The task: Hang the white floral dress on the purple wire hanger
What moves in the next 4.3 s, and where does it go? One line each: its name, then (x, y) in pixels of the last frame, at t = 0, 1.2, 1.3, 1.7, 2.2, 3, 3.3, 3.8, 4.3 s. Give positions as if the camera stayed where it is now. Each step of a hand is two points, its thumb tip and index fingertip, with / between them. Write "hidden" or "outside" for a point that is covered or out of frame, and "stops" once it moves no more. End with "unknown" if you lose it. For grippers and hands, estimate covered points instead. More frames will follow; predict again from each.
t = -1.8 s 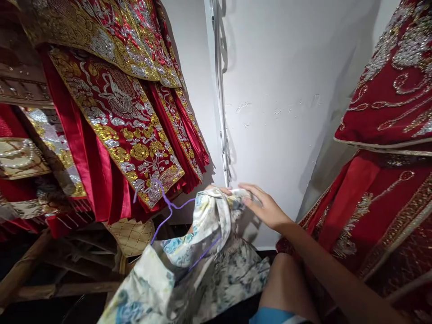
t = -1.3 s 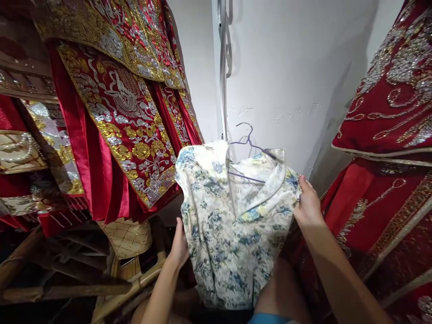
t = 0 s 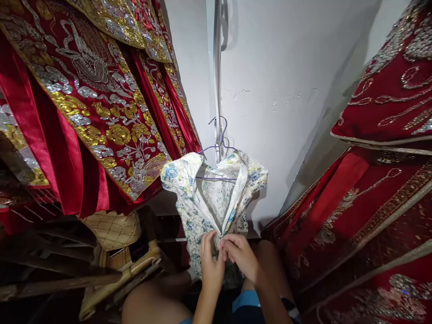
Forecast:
white floral dress: (213, 209) (215, 197) (212, 202) (234, 208) (235, 253) (217, 228) (217, 228) (217, 221) (220, 220)
purple wire hanger: (217, 160) (217, 160) (217, 160) (217, 160) (217, 160) (217, 160) (217, 160) (217, 160) (232, 167)
left hand: (218, 246)/(217, 238) (169, 147)/(176, 153) (158, 156)/(165, 164) (201, 203)/(201, 206) (240, 207)/(241, 213) (177, 224)/(179, 230) (164, 214)/(170, 215) (174, 187)/(173, 187) (186, 164)/(195, 158)
right hand: (221, 244)/(220, 253) (226, 197)/(226, 206) (228, 206)/(228, 215) (242, 227)/(244, 240) unknown

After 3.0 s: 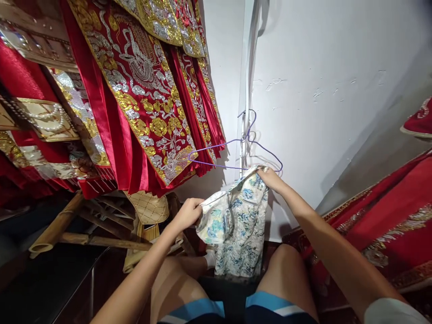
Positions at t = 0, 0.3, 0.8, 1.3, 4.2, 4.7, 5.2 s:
white floral dress: (238, 221) (238, 221) (239, 213) (242, 213) hidden (228, 208) (227, 205)
purple wire hanger: (242, 153) (242, 153) (242, 153) (263, 161) (244, 155) stops
left hand: (200, 210)/(202, 216) (190, 200)/(195, 201) (199, 176)/(199, 176) (212, 156)/(221, 150) unknown
right hand: (256, 171)/(251, 173) (268, 186)/(264, 185) (278, 190)/(268, 185) (274, 193)/(264, 181) (274, 231)/(265, 233) (243, 223)/(244, 233) (238, 228)/(239, 231)

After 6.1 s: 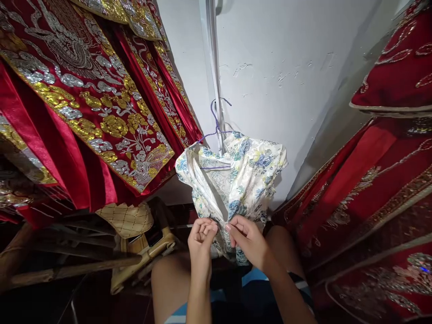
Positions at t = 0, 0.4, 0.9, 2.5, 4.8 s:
white floral dress: (229, 193) (224, 194) (220, 194) (224, 195) (244, 255)
left hand: (216, 224)/(209, 223) (211, 239)/(199, 237) (211, 252)/(197, 249) (231, 243)/(234, 248) (222, 254)/(213, 258)
right hand: (226, 224)/(230, 235) (232, 224)/(235, 236) (236, 224)/(241, 240) (228, 140)/(234, 152) (265, 262)/(257, 253)

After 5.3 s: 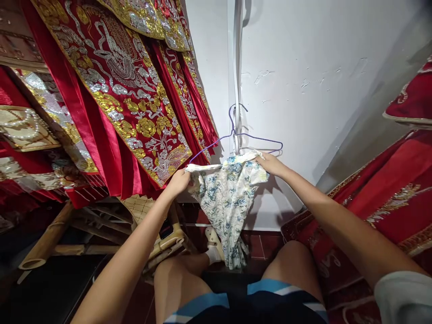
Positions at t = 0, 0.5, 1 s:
white floral dress: (228, 200) (236, 199) (240, 205)
purple wire hanger: (235, 145) (235, 145) (252, 148)
left hand: (189, 172)/(193, 176) (196, 171)/(196, 174) (208, 157)/(213, 156)
right hand: (255, 157)/(252, 159) (265, 163)/(276, 168) (266, 166)/(269, 171)

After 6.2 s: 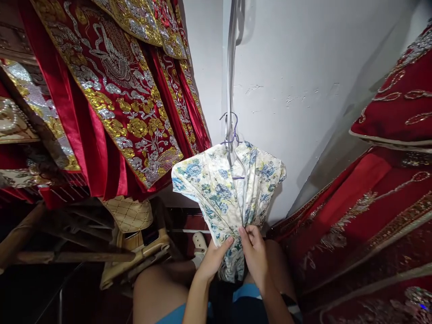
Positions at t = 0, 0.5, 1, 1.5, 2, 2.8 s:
left hand: (232, 236)/(230, 221) (231, 240)/(232, 226) (199, 227)/(199, 224) (234, 242)/(235, 236) (233, 242)/(231, 250) (239, 155)/(241, 151)
right hand: (242, 228)/(243, 234) (236, 237)/(243, 249) (233, 237)/(233, 248) (234, 237)/(235, 248) (237, 193)/(235, 199) (245, 156)/(243, 164)

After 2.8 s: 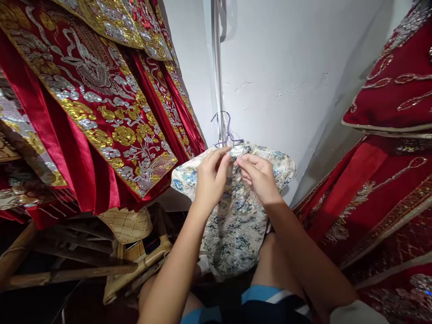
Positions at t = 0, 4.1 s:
white floral dress: (233, 205) (224, 250)
left hand: (232, 157)/(234, 152) (192, 230)/(181, 230)
right hand: (239, 157)/(238, 165) (250, 242)/(246, 241)

